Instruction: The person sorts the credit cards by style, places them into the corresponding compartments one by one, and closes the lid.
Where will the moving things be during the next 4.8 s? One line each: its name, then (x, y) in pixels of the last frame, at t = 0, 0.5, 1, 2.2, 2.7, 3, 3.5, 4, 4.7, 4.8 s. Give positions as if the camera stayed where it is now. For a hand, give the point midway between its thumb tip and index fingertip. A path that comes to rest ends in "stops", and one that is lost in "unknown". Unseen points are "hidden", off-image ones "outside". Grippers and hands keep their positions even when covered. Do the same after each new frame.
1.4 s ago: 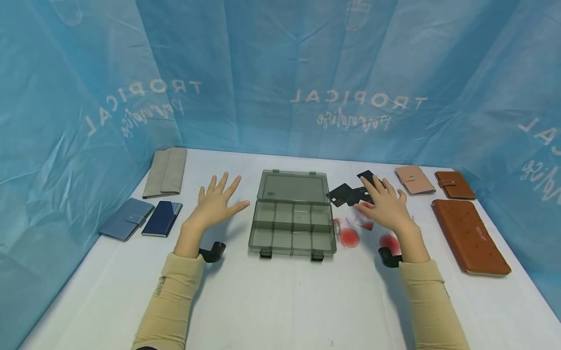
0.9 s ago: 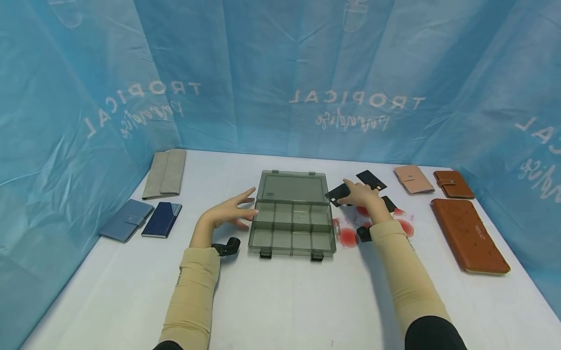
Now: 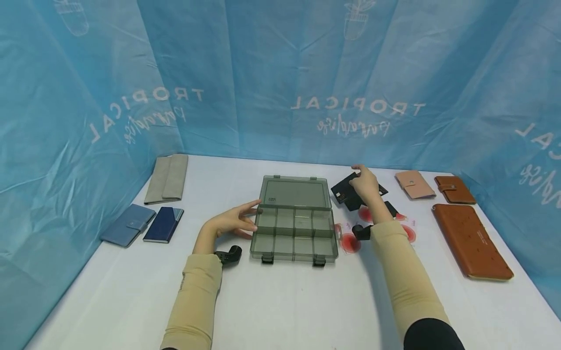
black credit card: (345, 187) (303, 197) (279, 216) (274, 225) stops
black credit card: (354, 201) (354, 201) (354, 201) (354, 201) (354, 201) (354, 200) (354, 189) (343, 189) (315, 201) (313, 209)
right hand: (343, 176) (304, 185) (280, 207) (305, 189) (348, 193) (352, 197) (351, 181) (342, 181) (319, 201) (315, 206)

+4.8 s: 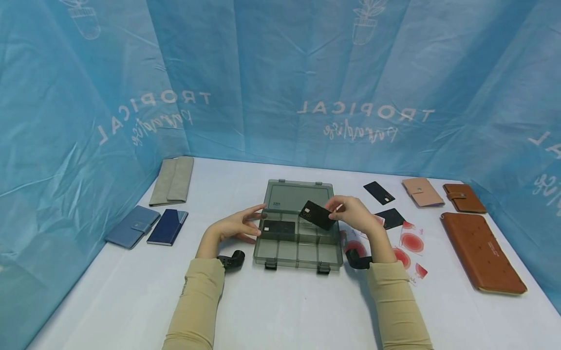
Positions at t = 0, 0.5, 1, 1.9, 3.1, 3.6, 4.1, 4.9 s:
black credit card: (318, 215) (316, 228) (315, 232) stops
black credit card: (389, 219) (389, 219) (389, 219) (387, 217) (357, 197) (301, 209) (282, 225) (279, 229)
right hand: (320, 212) (316, 222) (326, 212) (387, 219) (360, 188) (303, 202) (284, 216) (290, 211)

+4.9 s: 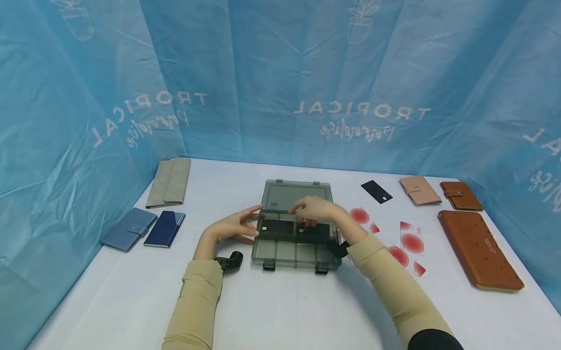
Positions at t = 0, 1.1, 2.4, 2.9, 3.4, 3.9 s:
black credit card: (376, 192) (373, 194) (371, 198) (332, 205) (315, 227) (313, 231)
right hand: (287, 212) (357, 200) (371, 186) (338, 197) (316, 220) (316, 220)

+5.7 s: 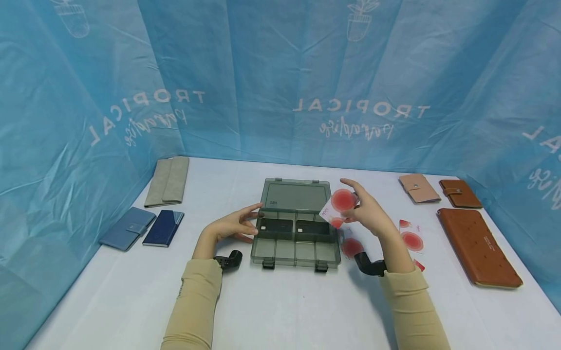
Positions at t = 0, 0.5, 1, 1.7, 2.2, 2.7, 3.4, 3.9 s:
white card with red circle: (338, 207) (297, 231) (275, 250) stops
white card with red circle: (350, 243) (350, 243) (350, 243) (350, 243) (350, 243) (351, 242) (336, 212) (315, 249)
right hand: (335, 196) (298, 220) (282, 244) (281, 243) (336, 222) (347, 241) (336, 206) (308, 239)

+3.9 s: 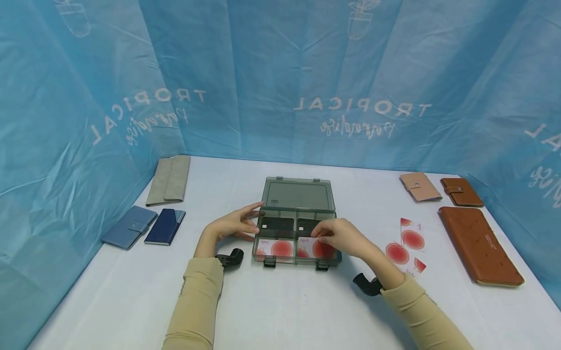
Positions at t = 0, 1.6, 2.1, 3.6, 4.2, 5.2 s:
white card with red circle: (412, 234) (409, 232) (380, 226) (275, 246) stops
right hand: (309, 238) (401, 239) (380, 228) (283, 239) (288, 240) (400, 262)

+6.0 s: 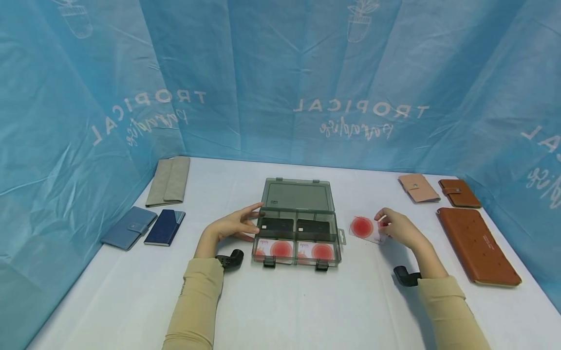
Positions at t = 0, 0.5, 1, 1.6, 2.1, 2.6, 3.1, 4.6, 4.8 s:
translucent green compartment box with lid: (297, 223) (297, 223) (297, 223) (297, 223) (297, 223) (297, 220) (298, 225) (297, 236) (297, 235)
white card with red circle: (368, 229) (349, 207) (317, 240) (314, 250) (315, 251) (315, 251) (315, 251) hidden hidden
left hand: (256, 216) (256, 216) (256, 216) (256, 216) (255, 215) (253, 214) (243, 198) (276, 259) (278, 259)
right hand: (370, 225) (344, 202) (323, 224) (320, 242) (320, 213) (325, 184) (328, 191) (314, 254) (314, 254)

